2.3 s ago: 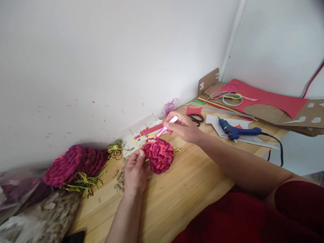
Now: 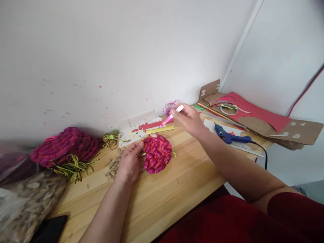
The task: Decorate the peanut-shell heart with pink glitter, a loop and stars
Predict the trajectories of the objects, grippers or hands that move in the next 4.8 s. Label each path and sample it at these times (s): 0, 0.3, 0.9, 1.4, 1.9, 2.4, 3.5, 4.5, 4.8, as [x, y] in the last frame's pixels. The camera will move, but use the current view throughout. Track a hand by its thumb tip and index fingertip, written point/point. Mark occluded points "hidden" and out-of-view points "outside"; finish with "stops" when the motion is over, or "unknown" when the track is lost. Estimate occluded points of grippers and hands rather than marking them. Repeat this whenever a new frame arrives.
white and pink brush pen: [172, 116] [171, 125] [172, 125] [173, 124] [172, 126] [174, 124] [173, 126] [169, 133] [167, 136]
right hand: [171, 107]/[173, 111] [168, 122]/[171, 123] [169, 122]/[171, 124] [168, 122]/[171, 124] [169, 123]/[172, 126] [169, 120]/[173, 123] [169, 125]/[171, 127] [167, 135]/[167, 138] [166, 136]/[166, 140]

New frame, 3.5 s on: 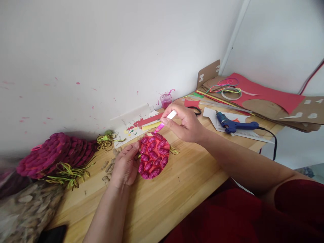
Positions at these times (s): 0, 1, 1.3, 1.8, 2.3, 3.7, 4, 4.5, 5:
pink peanut-shell heart: [153, 155] [153, 156] [153, 157] [153, 157] [154, 157] [150, 157] [148, 159] [148, 161] [148, 163]
white and pink brush pen: [167, 121] [162, 130] [161, 133] [167, 122] [168, 119] [159, 132] [157, 137] [156, 141] [156, 141]
left hand: [143, 144]/[143, 142] [144, 144]/[144, 141] [144, 144]/[144, 142] [143, 144]/[143, 143] [144, 144]/[144, 142] [141, 141]/[140, 143] [143, 142]/[140, 147] [141, 143]/[139, 150] [143, 144]/[140, 151]
right hand: [161, 121]/[165, 122] [160, 132]/[161, 135] [160, 133]/[160, 137] [164, 123]/[164, 124] [165, 119]/[167, 119] [157, 134]/[157, 135] [155, 139]/[156, 140] [155, 142]/[155, 144] [156, 143]/[156, 145]

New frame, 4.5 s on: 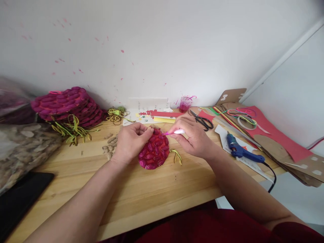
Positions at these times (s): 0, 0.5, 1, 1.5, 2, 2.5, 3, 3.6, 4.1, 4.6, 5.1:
white and pink brush pen: [173, 132] [172, 133] [172, 135] [172, 137] [195, 94] [191, 97] [197, 95] [172, 131] [172, 134] [171, 137] [170, 140]
right hand: [171, 133]/[171, 136] [171, 134]/[171, 137] [171, 136]/[170, 139] [171, 138]/[170, 141] [196, 92]/[196, 93] [188, 98]/[189, 100] [197, 91]/[197, 94] [172, 132]/[171, 133] [171, 135]/[171, 137] [169, 139]/[170, 140] [169, 141]/[170, 143]

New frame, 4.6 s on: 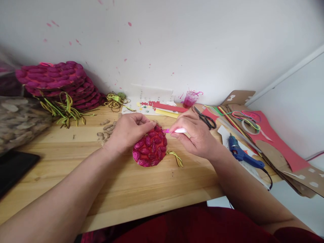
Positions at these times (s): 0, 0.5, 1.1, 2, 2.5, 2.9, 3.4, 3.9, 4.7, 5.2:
white and pink brush pen: [174, 131] [174, 134] [176, 130] [176, 130] [177, 132] [179, 127] [180, 125] [182, 121] stops
right hand: [172, 133]/[173, 134] [172, 135]/[172, 138] [171, 131]/[174, 132] [173, 131]/[177, 133] [175, 131]/[177, 133] [178, 127]/[180, 129] [178, 123]/[182, 125] [179, 119]/[184, 121] stops

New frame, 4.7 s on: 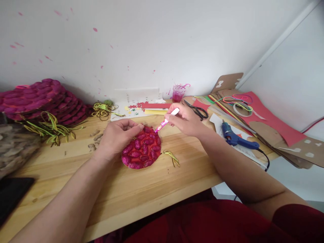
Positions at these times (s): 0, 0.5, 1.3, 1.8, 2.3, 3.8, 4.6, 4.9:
pink peanut-shell heart: [141, 147] [142, 147] [143, 145] [144, 145] [146, 140] stops
white and pink brush pen: [168, 119] [169, 118] [171, 115] [170, 115] [174, 112] [170, 115] [169, 120] [171, 114]
right hand: [166, 115]/[170, 116] [165, 115]/[170, 116] [167, 112]/[171, 114] [167, 113]/[172, 114] [171, 110]/[176, 113] [168, 114]/[170, 116] [166, 119]/[168, 122] [169, 114]/[173, 115]

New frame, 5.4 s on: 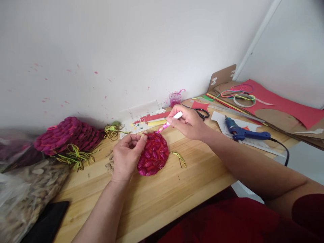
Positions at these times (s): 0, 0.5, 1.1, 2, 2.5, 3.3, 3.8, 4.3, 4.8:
pink peanut-shell heart: [153, 154] [153, 153] [154, 154] [155, 145] [158, 145] stops
white and pink brush pen: [171, 122] [172, 118] [171, 120] [174, 115] stops
left hand: [147, 136]/[143, 140] [148, 137]/[144, 140] [149, 138]/[144, 140] [145, 136]/[142, 137] [149, 137]/[142, 129] [148, 138]/[143, 136] stops
right hand: [167, 120]/[171, 121] [167, 117]/[173, 119] [167, 117]/[171, 119] [171, 111]/[176, 113] [172, 110]/[177, 112] [171, 113]/[177, 116] [171, 111]/[176, 114] stops

